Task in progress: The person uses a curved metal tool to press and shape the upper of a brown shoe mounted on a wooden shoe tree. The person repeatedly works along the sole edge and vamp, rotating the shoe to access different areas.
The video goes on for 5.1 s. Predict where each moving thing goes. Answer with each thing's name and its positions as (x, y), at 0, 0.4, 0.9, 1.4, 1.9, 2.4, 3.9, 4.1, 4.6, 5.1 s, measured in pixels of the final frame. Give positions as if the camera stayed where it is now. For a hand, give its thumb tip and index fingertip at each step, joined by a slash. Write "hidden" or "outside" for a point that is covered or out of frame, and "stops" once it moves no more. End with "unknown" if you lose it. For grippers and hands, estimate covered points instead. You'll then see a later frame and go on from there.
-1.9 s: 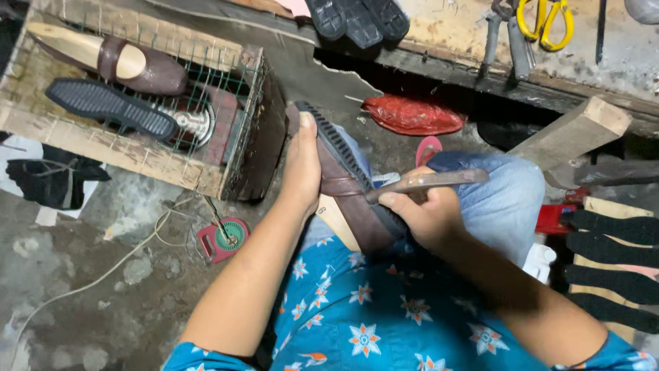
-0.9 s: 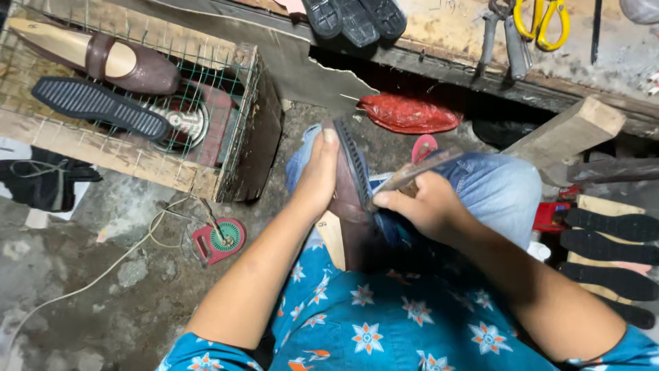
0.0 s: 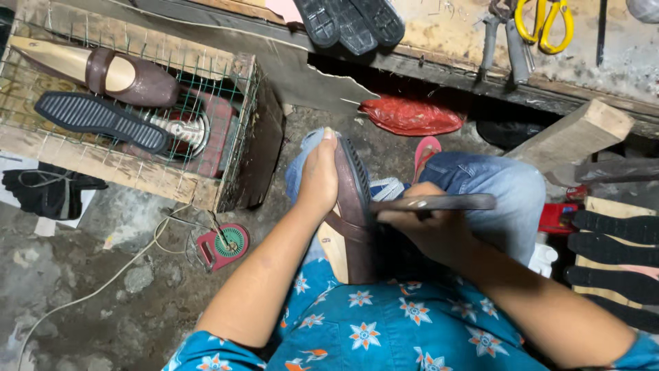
brown shoe on wooden last: (352, 214) (353, 217) (356, 221) (358, 218) (356, 219) (366, 166) (322, 164) (325, 155) (327, 158) (330, 150)
cobbler's hammer with curved metal head: (427, 204) (416, 187) (428, 177) (421, 159) (409, 132) (463, 164) (431, 221) (433, 207) (425, 180) (423, 187)
left hand: (329, 130)/(342, 146) (330, 134)/(340, 153) (339, 138)/(348, 160) (335, 131)/(346, 157) (367, 162)/(347, 140) (384, 192)/(368, 128) (334, 173)/(335, 166) (340, 170)/(335, 163) (346, 183)/(342, 167) (362, 185)/(347, 157)
right hand: (377, 223)/(387, 221) (375, 192)/(389, 190) (381, 200)/(396, 197) (380, 175)/(388, 177) (375, 143)/(378, 148) (398, 186)/(415, 180) (386, 237)/(399, 233) (392, 218)/(405, 216) (384, 205)/(389, 200) (386, 223)/(390, 177)

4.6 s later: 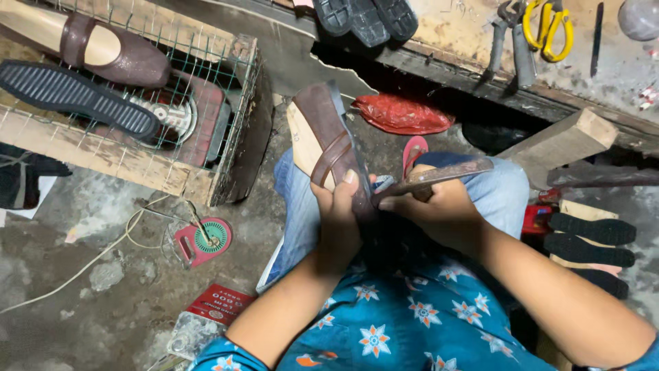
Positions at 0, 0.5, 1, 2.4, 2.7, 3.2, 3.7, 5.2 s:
brown shoe on wooden last: (329, 153) (335, 144) (401, 176) (387, 177) (392, 175) (390, 177) (391, 165) (410, 164)
cobbler's hammer with curved metal head: (430, 179) (428, 186) (511, 194) (435, 124) (440, 128) (399, 112) (438, 181) (435, 183)
left hand: (350, 179)/(344, 162) (367, 181)/(351, 152) (364, 128)/(358, 130) (364, 116)/(350, 129) (364, 117)/(351, 130) (347, 122)/(344, 126) (361, 162)/(354, 147) (378, 167)/(365, 142)
right hand: (387, 203)/(392, 198) (390, 221)/(394, 174) (477, 206)/(478, 196) (404, 170)/(412, 153) (404, 161)/(411, 154) (386, 163)/(399, 146) (455, 235)/(455, 219) (437, 223)/(448, 216)

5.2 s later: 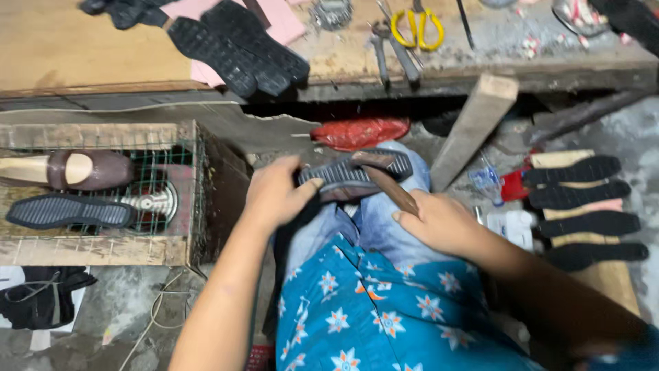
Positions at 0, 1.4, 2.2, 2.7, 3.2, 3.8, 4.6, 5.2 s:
brown shoe on wooden last: (350, 175) (352, 174) (353, 174) (353, 175) (348, 175) (348, 178) (324, 234) (321, 230)
cobbler's hammer with curved metal head: (389, 183) (470, 175) (423, 192) (468, 162) (440, 165) (445, 209) (380, 183) (352, 168)
left hand: (323, 187)/(305, 170) (339, 204)/(333, 164) (340, 202)/(336, 162) (340, 206)/(335, 165) (316, 201)/(298, 167) (321, 208)/(301, 178) (307, 199)/(304, 176) (301, 189)/(302, 179)
right hand: (402, 218)/(414, 209) (465, 212)/(468, 213) (407, 216)/(421, 200) (460, 198)/(461, 196) (447, 201)/(450, 205) (378, 207)/(377, 200) (362, 205)/(362, 192) (331, 197)/(336, 197)

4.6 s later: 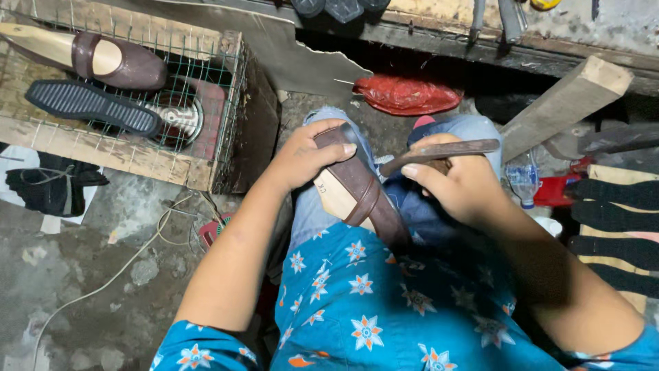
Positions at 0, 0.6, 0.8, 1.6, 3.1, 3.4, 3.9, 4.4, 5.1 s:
brown shoe on wooden last: (358, 194) (354, 189) (351, 194) (388, 171) (378, 167) (382, 167) (403, 164) (380, 171) (391, 168)
cobbler's hammer with curved metal head: (438, 154) (408, 130) (421, 153) (477, 214) (491, 233) (448, 199) (496, 180) (482, 183) (469, 136)
left hand: (350, 153)/(350, 127) (345, 139)/(346, 129) (333, 147)/(336, 136) (360, 115)/(349, 115) (353, 107)/(352, 116) (364, 115)/(357, 118) (386, 119)/(369, 103) (353, 117)/(343, 121) (368, 111)/(350, 113)
right hand: (410, 173)/(413, 159) (377, 156)/(380, 158) (409, 167)/(403, 146) (452, 219)/(459, 189) (459, 224)/(459, 197) (432, 192)/(425, 163) (487, 174)/(495, 159) (454, 202)/(455, 195) (444, 156)/(440, 130)

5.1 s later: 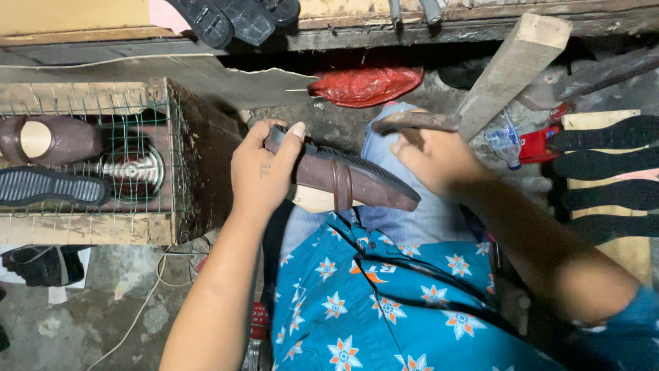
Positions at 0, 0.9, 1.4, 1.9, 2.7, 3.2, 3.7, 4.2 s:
brown shoe on wooden last: (342, 177) (372, 156) (371, 158) (361, 159) (367, 162) (377, 172) (371, 174) (366, 170)
cobbler's hammer with curved metal head: (414, 126) (463, 219) (461, 222) (468, 237) (478, 242) (449, 189) (441, 175) (443, 167)
left hand: (301, 128)/(288, 132) (377, 90)/(337, 71) (373, 89)/(331, 74) (350, 93)/(313, 85) (352, 97)/(316, 98) (370, 108)/(327, 108) (359, 112)/(323, 111) (345, 114)/(315, 115)
right hand: (394, 151)/(385, 125) (437, 213)/(440, 183) (428, 207)/(435, 182) (441, 227)/(444, 206) (448, 228)/(451, 203) (424, 193)/(441, 153) (414, 184)/(437, 141) (414, 181)/(441, 134)

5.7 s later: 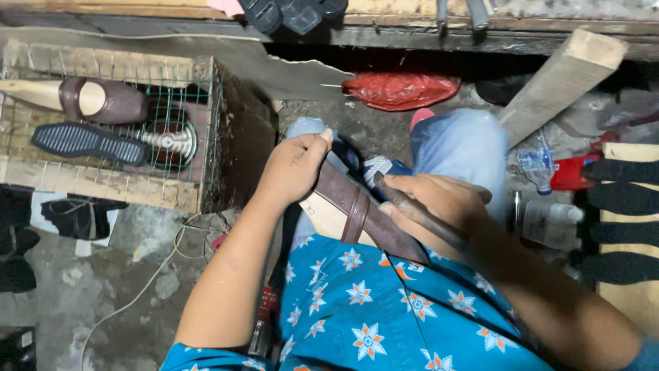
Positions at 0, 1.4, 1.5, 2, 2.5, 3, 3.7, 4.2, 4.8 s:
brown shoe on wooden last: (352, 211) (306, 155) (308, 137) (328, 127) (336, 158) (337, 154) (269, 148) (251, 135) (270, 163)
cobbler's hammer with curved metal head: (420, 213) (440, 204) (437, 193) (431, 167) (473, 177) (450, 183) (373, 206) (355, 186) (374, 171)
left hand: (327, 136)/(326, 151) (330, 191)/(314, 117) (327, 175)/(317, 101) (342, 158)/(337, 95) (348, 190)/(347, 126) (355, 180)/(353, 115) (297, 168)/(282, 102) (258, 141)/(246, 84) (298, 184)/(270, 126)
right hand: (390, 215)/(393, 183) (391, 210)/(391, 162) (385, 194)/(384, 149) (377, 171)/(371, 155) (414, 183)/(417, 148) (396, 197)/(386, 160) (339, 201)/(331, 164) (324, 182)/(316, 152) (343, 175)/(342, 134)

